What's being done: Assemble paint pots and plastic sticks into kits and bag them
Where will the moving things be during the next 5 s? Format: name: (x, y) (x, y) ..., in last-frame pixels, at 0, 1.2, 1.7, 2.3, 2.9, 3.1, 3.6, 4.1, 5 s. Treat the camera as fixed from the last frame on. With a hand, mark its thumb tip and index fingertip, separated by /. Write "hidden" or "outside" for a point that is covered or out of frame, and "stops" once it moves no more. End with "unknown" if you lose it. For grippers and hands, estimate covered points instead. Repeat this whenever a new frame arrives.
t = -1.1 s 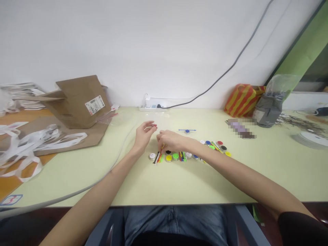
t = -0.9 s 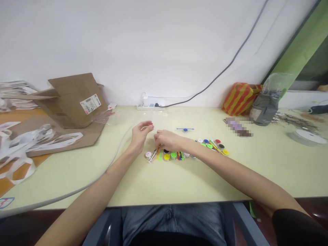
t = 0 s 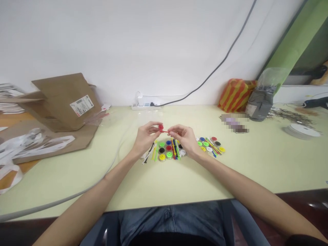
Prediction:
red paint pot: (161, 127) (164, 133) (170, 128) (182, 130) stops
red plastic stick: (166, 132) (168, 133) (168, 128) (181, 130) (186, 130) stops
white paint pot: (144, 156) (144, 156) (144, 156) (144, 156) (142, 157) (142, 148) (143, 137) (162, 134) (162, 133)
white plastic stick: (148, 154) (148, 154) (148, 154) (148, 154) (148, 154) (148, 154) (142, 158) (161, 131) (167, 133)
left hand: (164, 132)/(163, 125) (168, 136)/(170, 133) (163, 134)/(167, 126) (154, 131)/(158, 132) (147, 157)/(142, 154) (148, 147)/(142, 149) (146, 140)/(144, 139) (167, 138)/(166, 137) (165, 134)/(166, 134)
right hand: (168, 132)/(169, 132) (170, 133)/(167, 134) (176, 127)/(173, 129) (185, 130)/(184, 131) (166, 137)/(164, 138) (156, 147)/(154, 148) (148, 152)/(147, 155) (165, 133)/(165, 133) (168, 132)/(168, 130)

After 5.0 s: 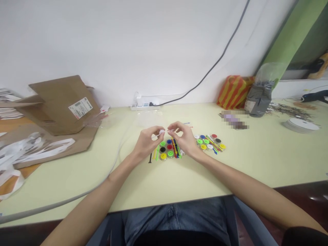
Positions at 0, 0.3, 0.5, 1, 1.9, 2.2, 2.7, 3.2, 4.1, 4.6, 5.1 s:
white paint pot: (162, 132) (163, 132) (168, 128) (180, 129) (182, 129) (183, 128) (183, 128) (183, 128) hidden hidden hidden
white plastic stick: (167, 132) (165, 132) (165, 129) (176, 129) (184, 129) (187, 129) (187, 129) (187, 129) hidden hidden hidden
green paint pot: (163, 144) (163, 144) (163, 144) (163, 144) (163, 144) (162, 144) (154, 128) (145, 126) (155, 128) (167, 133) (166, 133)
green plastic stick: (157, 154) (157, 154) (157, 154) (157, 154) (157, 154) (157, 154) (157, 154) (157, 154) (162, 131) (171, 129) (162, 130)
left hand: (165, 133)/(166, 133) (165, 134)/(167, 132) (162, 133)/(164, 123) (156, 132)/(160, 123) (150, 135)/(153, 138) (150, 136)/(153, 139) (154, 124)/(159, 127) (148, 122)/(148, 124) (159, 131)/(157, 127) (168, 138)/(169, 133) (169, 137)/(169, 133)
right hand: (169, 131)/(169, 129) (168, 132)/(165, 132) (171, 127)/(170, 130) (183, 128)/(182, 129) (171, 133)/(169, 134) (161, 143)/(161, 144) (155, 128)/(154, 130) (158, 148)/(157, 150) (163, 130)/(166, 133) (168, 128)/(170, 128) (167, 132)/(170, 132)

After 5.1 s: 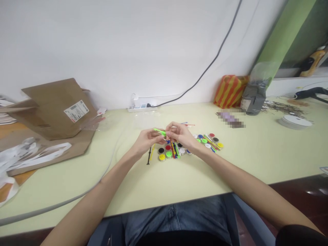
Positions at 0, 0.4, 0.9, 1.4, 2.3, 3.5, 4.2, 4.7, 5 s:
green paint pot: (163, 134) (163, 132) (163, 134) (161, 132) (162, 133) (162, 134) (179, 125) (182, 130) (181, 132)
green plastic stick: (159, 131) (158, 132) (159, 133) (157, 134) (157, 133) (156, 134) (176, 125) (177, 130) (177, 131)
left hand: (166, 138)/(167, 134) (166, 137)/(165, 132) (167, 137)/(166, 133) (167, 135)/(165, 131) (166, 137)/(166, 132) (164, 135)/(166, 133) (155, 128)/(158, 124) (153, 131)/(158, 127) (149, 133)/(157, 130)
right hand: (164, 133)/(168, 133) (165, 132)/(167, 132) (164, 132)/(167, 133) (165, 132)/(165, 133) (165, 131)/(166, 132) (163, 136)/(161, 136) (180, 124)/(180, 125) (184, 130)/(181, 130) (178, 132)/(176, 132)

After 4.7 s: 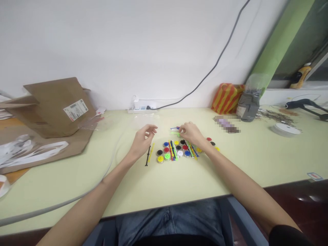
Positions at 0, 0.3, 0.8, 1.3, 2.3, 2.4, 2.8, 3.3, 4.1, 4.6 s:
black paint pot: (159, 152) (159, 152) (159, 150) (160, 133) hidden hidden hidden (159, 133) stops
black plastic stick: (148, 156) (148, 156) (148, 156) (148, 156) (146, 159) (144, 159) (149, 138) (157, 131) stops
left hand: (153, 133)/(158, 129) (149, 135)/(157, 132) (150, 134)/(157, 135) (160, 133)/(163, 132) (146, 125)/(146, 123) (145, 124)/(146, 123) (150, 127)/(152, 126) (164, 138)/(165, 134) (162, 134)/(162, 132) (161, 131)/(162, 126)
right hand: (182, 134)/(180, 133) (177, 135)/(175, 135) (158, 150)/(158, 151) (161, 135)/(157, 129) (148, 153)/(148, 157) (146, 152)/(147, 156) (156, 135)/(156, 139) (162, 134)/(163, 133) (164, 133)/(162, 133) (164, 132)/(162, 132)

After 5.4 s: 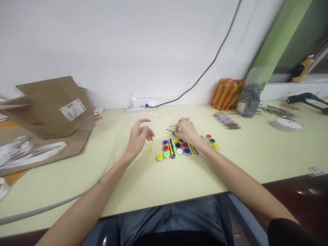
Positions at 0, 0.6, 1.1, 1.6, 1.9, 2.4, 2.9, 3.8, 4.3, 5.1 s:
black plastic stick: (172, 131) (175, 129) hidden hidden hidden (181, 131) stops
yellow paint pot: (159, 157) (159, 157) (159, 157) (158, 134) (152, 127) (145, 125) (155, 132) (159, 134) (161, 135) (193, 117)
yellow plastic stick: (150, 151) (150, 151) (150, 151) (150, 151) (150, 151) (151, 162) (151, 134) (152, 133) (153, 133) (193, 120)
left hand: (150, 128)/(151, 122) (152, 135)/(156, 132) (153, 138)/(158, 135) (157, 130)/(163, 133) (153, 127)/(155, 126) (146, 123)/(148, 125) (158, 133)/(160, 133) (162, 135)/(165, 133) (161, 134)/(157, 120) (152, 130)/(152, 123)
right hand: (176, 133)/(177, 133) (173, 131)/(171, 130) (161, 149)/(161, 149) (159, 135)/(159, 137) (158, 135)/(154, 133) (152, 156)/(151, 158) (160, 133)/(158, 136) (160, 130)/(165, 132) (159, 135)/(155, 134) (193, 116)/(194, 111)

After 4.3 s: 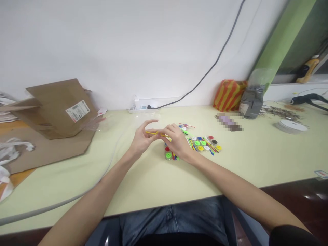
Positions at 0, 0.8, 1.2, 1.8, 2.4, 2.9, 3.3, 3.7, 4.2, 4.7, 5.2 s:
yellow paint pot: (163, 135) (195, 117) (192, 123) (192, 125) (196, 126) (194, 127) (193, 128) stops
yellow plastic stick: (155, 134) (194, 121) (192, 127) (192, 131) (195, 130) (193, 130) (193, 130) (190, 131) stops
left hand: (163, 135)/(159, 121) (154, 130)/(154, 124) (154, 131)/(155, 126) (154, 131)/(155, 125) (153, 132)/(155, 125) (154, 132)/(156, 127) (155, 132)/(157, 129) (151, 130)/(155, 129) (148, 136)/(150, 139) (146, 143)/(144, 146) (146, 143)/(145, 147)
right hand: (161, 135)/(157, 135) (195, 117)/(196, 112) (193, 125)/(189, 124) (192, 127)/(189, 127) (196, 123)/(193, 122) (193, 126)/(190, 126) (191, 127)/(190, 125) (192, 125)/(190, 125) (205, 118)/(202, 116) (209, 122)/(205, 117) (205, 126)/(199, 124)

